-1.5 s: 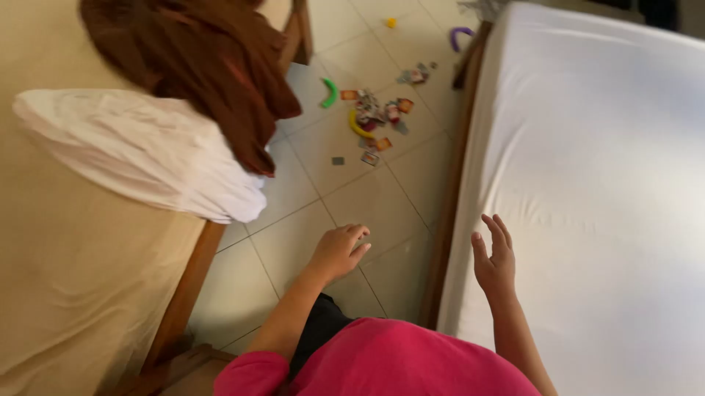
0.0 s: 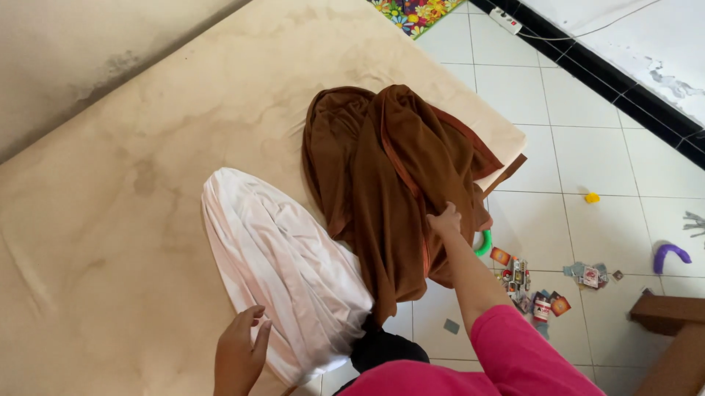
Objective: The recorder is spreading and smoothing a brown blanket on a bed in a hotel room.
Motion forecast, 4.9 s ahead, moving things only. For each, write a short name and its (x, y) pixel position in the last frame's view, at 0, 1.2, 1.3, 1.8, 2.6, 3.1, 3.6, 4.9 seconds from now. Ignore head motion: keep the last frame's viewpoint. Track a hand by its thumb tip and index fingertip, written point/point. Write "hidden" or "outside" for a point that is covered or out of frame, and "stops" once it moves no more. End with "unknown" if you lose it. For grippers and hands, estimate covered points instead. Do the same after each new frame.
brown blanket with orange trim: (424, 181) (429, 326) outside outside outside outside outside outside
left hand: (268, 322)/(261, 309) (339, 326)/(343, 307) (343, 341)/(346, 317) outside outside outside outside unknown
right hand: (426, 214)/(449, 199) (451, 346)/(460, 316) outside/(479, 376) outside outside outside outside outside

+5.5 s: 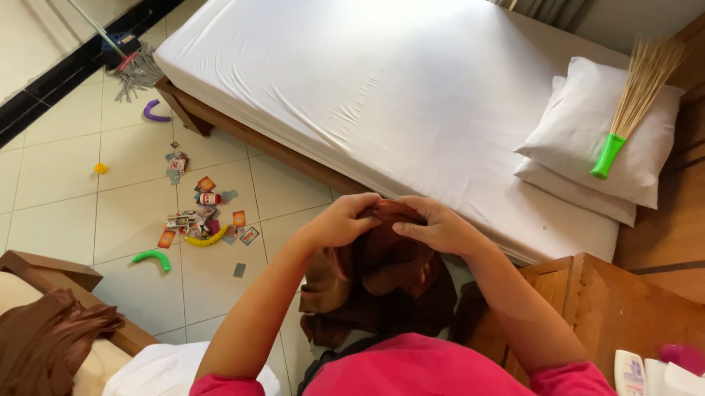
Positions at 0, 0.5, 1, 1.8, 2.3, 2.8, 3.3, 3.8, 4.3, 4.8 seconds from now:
brown blanket with orange trim: (380, 275) (407, 253) (426, 315) (436, 319) (488, 286) (439, 307) (451, 271) (417, 236) (392, 259) (386, 251)
left hand: (381, 228)/(391, 209) (353, 150)/(354, 135) (453, 241)/(471, 216) (466, 239)/(465, 231) (413, 302)/(413, 296) (473, 236)/(472, 222) (409, 245)/(413, 235) (311, 163)/(320, 159) (407, 218)/(414, 201) (329, 219)/(335, 222)
right hand: (397, 227)/(390, 214) (502, 269)/(493, 259) (444, 243)/(448, 212) (457, 254)/(457, 213) (660, 181)/(668, 179) (478, 241)/(466, 222) (564, 191)/(560, 172) (563, 152)/(580, 121) (448, 193)/(431, 177) (457, 177)/(462, 136)

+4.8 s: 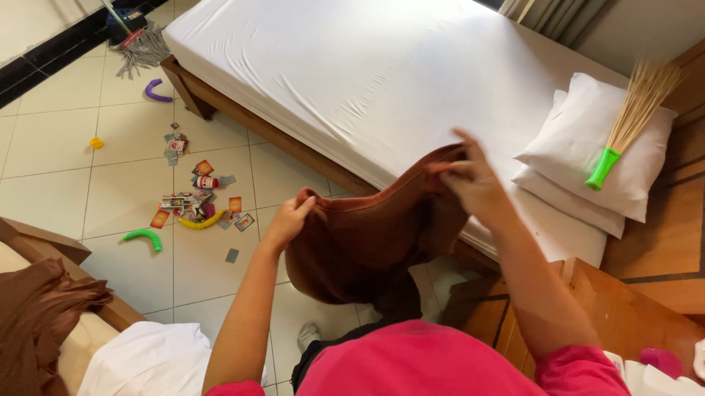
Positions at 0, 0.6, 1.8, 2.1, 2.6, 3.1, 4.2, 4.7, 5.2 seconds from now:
brown blanket with orange trim: (369, 240) (398, 236) (344, 254) (361, 246) (362, 283) (358, 291) (368, 282) (401, 249) (403, 195)
left hand: (314, 203)/(319, 206) (341, 239)/(346, 229) (173, 186)/(191, 182) (298, 186)/(301, 183) (371, 225)/(375, 212) (373, 229)/(376, 224) (387, 212)/(388, 201) (398, 220)/(381, 194) (291, 213)/(297, 206)
right hand: (448, 171)/(457, 130) (473, 162)/(472, 142) (502, 110)/(493, 110) (466, 139)/(455, 140) (378, 217)/(380, 209) (375, 215)/(370, 208) (391, 229)/(379, 208) (416, 164)/(413, 160) (536, 71)/(525, 69)

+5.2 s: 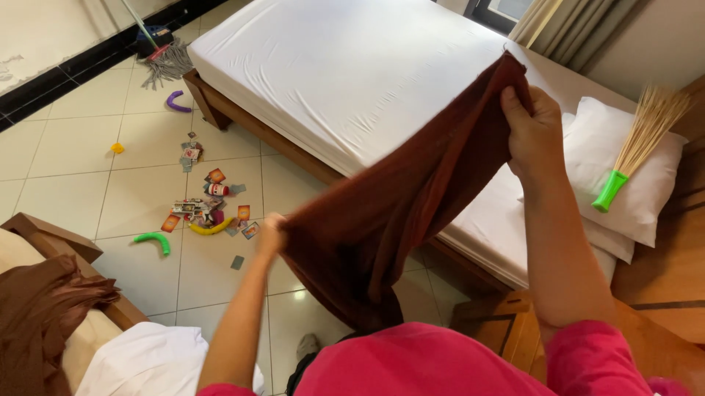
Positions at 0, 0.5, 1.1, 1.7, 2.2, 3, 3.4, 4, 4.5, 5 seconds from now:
brown blanket with orange trim: (391, 209) (389, 172) (377, 229) (393, 235) (348, 220) (271, 173) (239, 162) (330, 249) (372, 285) (419, 254)
left hand: (280, 232)/(286, 225) (328, 239)/(319, 230) (379, 234)/(361, 224) (353, 255)/(351, 249) (215, 203)/(228, 199) (147, 142)/(115, 142) (72, 141)/(62, 148) (355, 202)/(353, 204) (388, 240)/(384, 231) (386, 256)/(378, 247)
right hand: (506, 91)/(496, 89) (552, 17)/(544, 11) (397, 129)/(387, 128) (463, 129)/(453, 124) (464, 153)/(462, 155) (410, 105)/(404, 110) (400, 77)/(389, 72) (390, 205)/(387, 178) (405, 237)/(405, 233) (471, 173)/(478, 170)

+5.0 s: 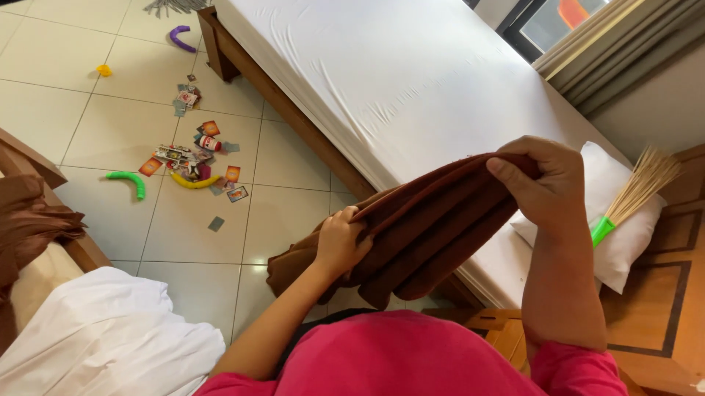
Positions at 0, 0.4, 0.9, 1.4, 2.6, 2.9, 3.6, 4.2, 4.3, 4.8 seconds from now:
brown blanket with orange trim: (413, 236) (416, 220) (389, 204) (379, 210) (380, 235) (383, 231) (391, 224) (393, 233) (391, 235) (378, 216)
left hand: (372, 235)/(366, 225) (385, 239)/(376, 232) (294, 162)/(282, 162) (367, 247)/(366, 235) (315, 240)/(312, 232) (309, 240)/(309, 237) (370, 205)/(364, 179) (352, 240)/(362, 232) (343, 225)/(354, 225) (301, 175)/(294, 174)
right hand: (485, 164)/(492, 162) (486, 140)/(491, 141) (505, 136)/(509, 137) (468, 129)/(471, 133) (466, 165)/(469, 164) (483, 159)/(488, 156) (432, 158)/(435, 162) (462, 160)/(463, 161) (466, 162)/(466, 163) (468, 148)/(463, 152)

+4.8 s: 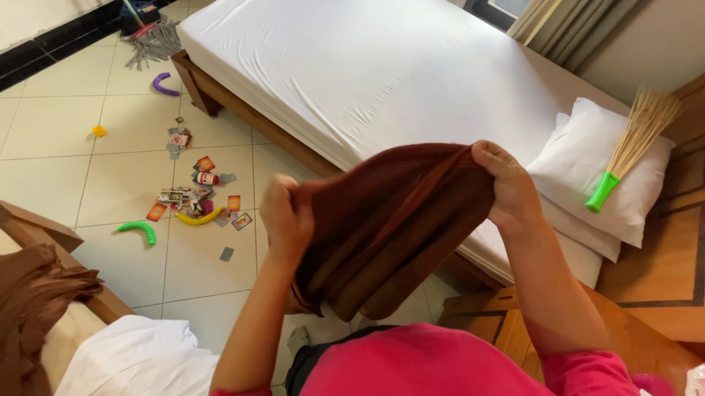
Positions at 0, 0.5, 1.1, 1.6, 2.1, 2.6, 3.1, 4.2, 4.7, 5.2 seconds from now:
brown blanket with orange trim: (386, 225) (385, 242) (394, 259) (394, 251) (424, 234) (391, 224) (310, 181) (370, 243) (386, 211) (397, 207)
left hand: (308, 192)/(301, 191) (375, 249)/(375, 238) (381, 247)/(377, 239) (339, 258)/(324, 243) (315, 245)/(311, 242) (216, 202)/(227, 199) (144, 83)/(146, 66) (378, 185)/(376, 172) (362, 228)/(353, 213) (328, 243)/(331, 235)
right hand: (472, 151)/(467, 155) (449, 170)/(447, 174) (445, 197)/(442, 200) (461, 184)/(457, 186) (555, 151)/(545, 161) (552, 146)/(549, 151) (495, 148)/(505, 145) (407, 185)/(402, 179) (410, 157)/(408, 154) (458, 161)/(459, 151)

